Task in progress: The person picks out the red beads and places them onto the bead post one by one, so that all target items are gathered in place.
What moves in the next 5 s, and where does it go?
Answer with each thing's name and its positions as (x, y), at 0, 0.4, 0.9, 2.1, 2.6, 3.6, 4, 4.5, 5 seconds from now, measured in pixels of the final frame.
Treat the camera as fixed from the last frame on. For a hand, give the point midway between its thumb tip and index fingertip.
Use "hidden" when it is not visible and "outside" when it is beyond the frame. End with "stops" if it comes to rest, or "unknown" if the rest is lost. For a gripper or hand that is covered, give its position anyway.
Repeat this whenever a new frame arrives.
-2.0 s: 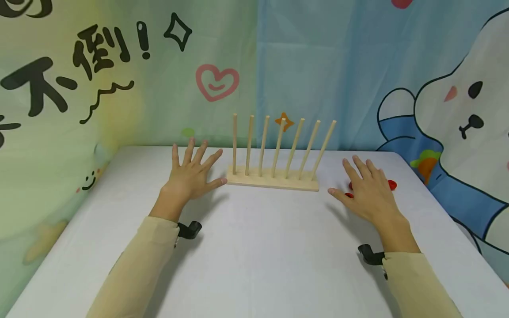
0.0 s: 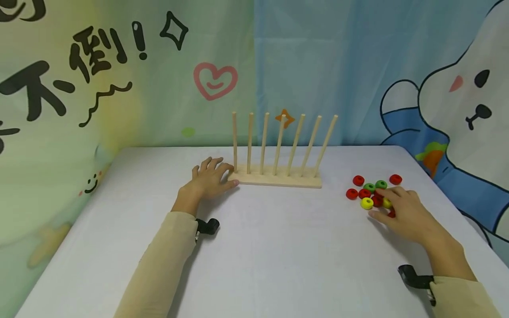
red bead: (377, 201) (377, 201) (377, 201) (376, 209) (369, 202) (343, 190) (328, 187) (321, 179) (315, 171)
right hand: (375, 202) (380, 208) (379, 210) (376, 212) (369, 202) (340, 191) (328, 189) (321, 181) (315, 173)

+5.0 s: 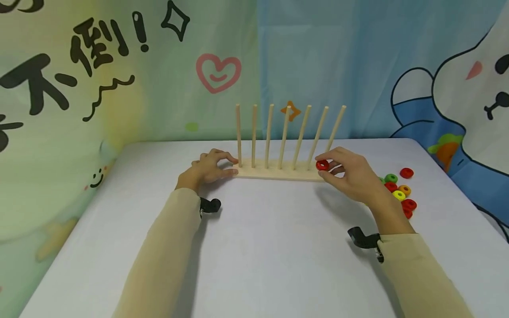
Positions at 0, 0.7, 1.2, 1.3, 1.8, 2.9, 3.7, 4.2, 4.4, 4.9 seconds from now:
red bead: (322, 165) (305, 158) (293, 151) (291, 149) (273, 144) (247, 119) (238, 102) (240, 165) stops
right hand: (322, 168) (304, 162) (293, 152) (293, 152) (275, 147) (249, 121) (238, 105) (239, 106) (241, 108) (248, 121)

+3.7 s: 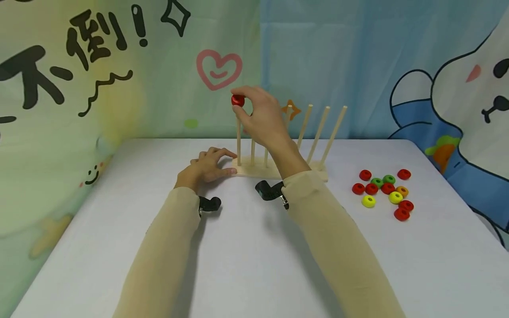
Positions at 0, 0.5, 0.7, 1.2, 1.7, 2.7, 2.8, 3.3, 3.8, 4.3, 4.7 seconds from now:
red bead: (238, 100) (239, 164) stops
right hand: (238, 103) (240, 104) (242, 106) (249, 119) (264, 147) (306, 173) (312, 175) (336, 179) (352, 180) (364, 185) (372, 187)

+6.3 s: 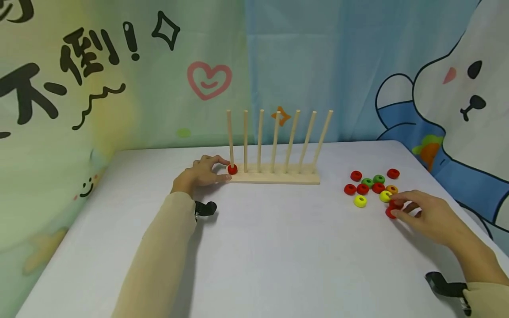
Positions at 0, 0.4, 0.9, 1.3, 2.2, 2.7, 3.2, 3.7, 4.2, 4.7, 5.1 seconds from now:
red bead: (391, 213) (390, 211) (387, 213) (384, 209) (366, 193) (358, 186) (354, 178) (344, 173) (327, 165) (314, 162) (303, 156)
right hand: (393, 207) (390, 211) (386, 214) (382, 210) (363, 197) (355, 188) (348, 178) (339, 176) (327, 167) (313, 164) (302, 160)

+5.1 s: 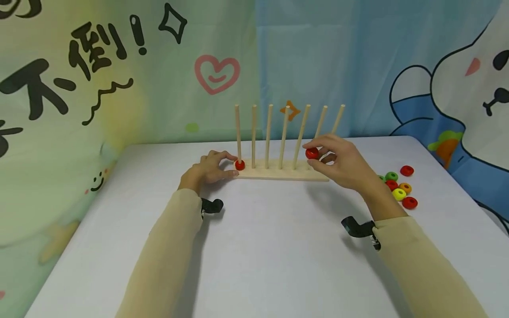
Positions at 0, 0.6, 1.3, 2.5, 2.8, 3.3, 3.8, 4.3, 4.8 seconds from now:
red bead: (313, 154) (297, 151) (277, 146) (247, 126) (247, 110) (240, 105) (236, 124) (240, 161) (240, 161)
right hand: (312, 157) (295, 154) (277, 149) (247, 128) (244, 113) (237, 107) (235, 106) (234, 111) (242, 144)

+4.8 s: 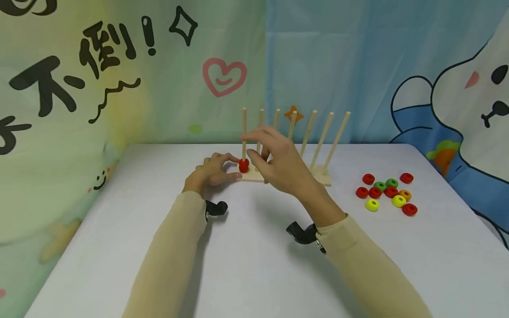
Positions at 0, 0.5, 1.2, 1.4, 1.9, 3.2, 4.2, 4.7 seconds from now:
right hand: (251, 147) (295, 180) (343, 207) (348, 207) (364, 202) (403, 198) (413, 203) (414, 207)

